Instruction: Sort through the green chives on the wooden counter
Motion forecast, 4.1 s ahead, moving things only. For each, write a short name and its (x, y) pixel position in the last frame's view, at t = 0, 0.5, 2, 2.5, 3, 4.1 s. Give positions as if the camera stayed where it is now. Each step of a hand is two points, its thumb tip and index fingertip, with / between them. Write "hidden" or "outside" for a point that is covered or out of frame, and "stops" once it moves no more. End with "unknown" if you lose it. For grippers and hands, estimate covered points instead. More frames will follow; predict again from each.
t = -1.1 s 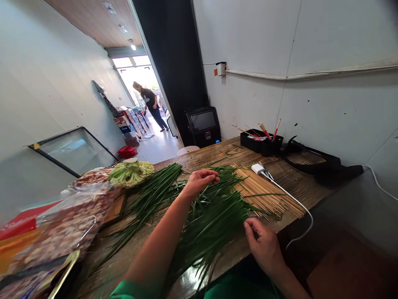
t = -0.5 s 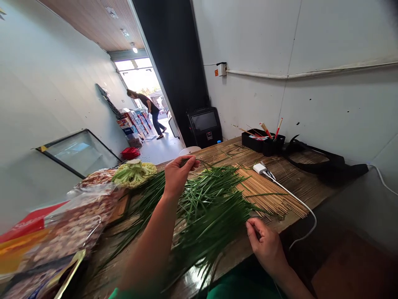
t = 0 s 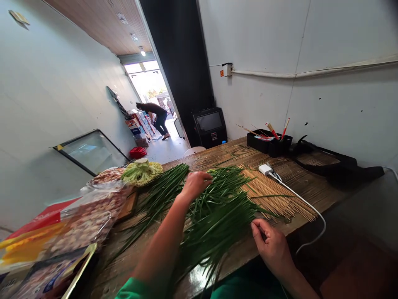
left hand: (209, 181)/(212, 180) (218, 185)/(219, 184) (233, 188)/(235, 191) (234, 190)/(236, 193) (234, 190)/(236, 194) (216, 184)/(217, 185)

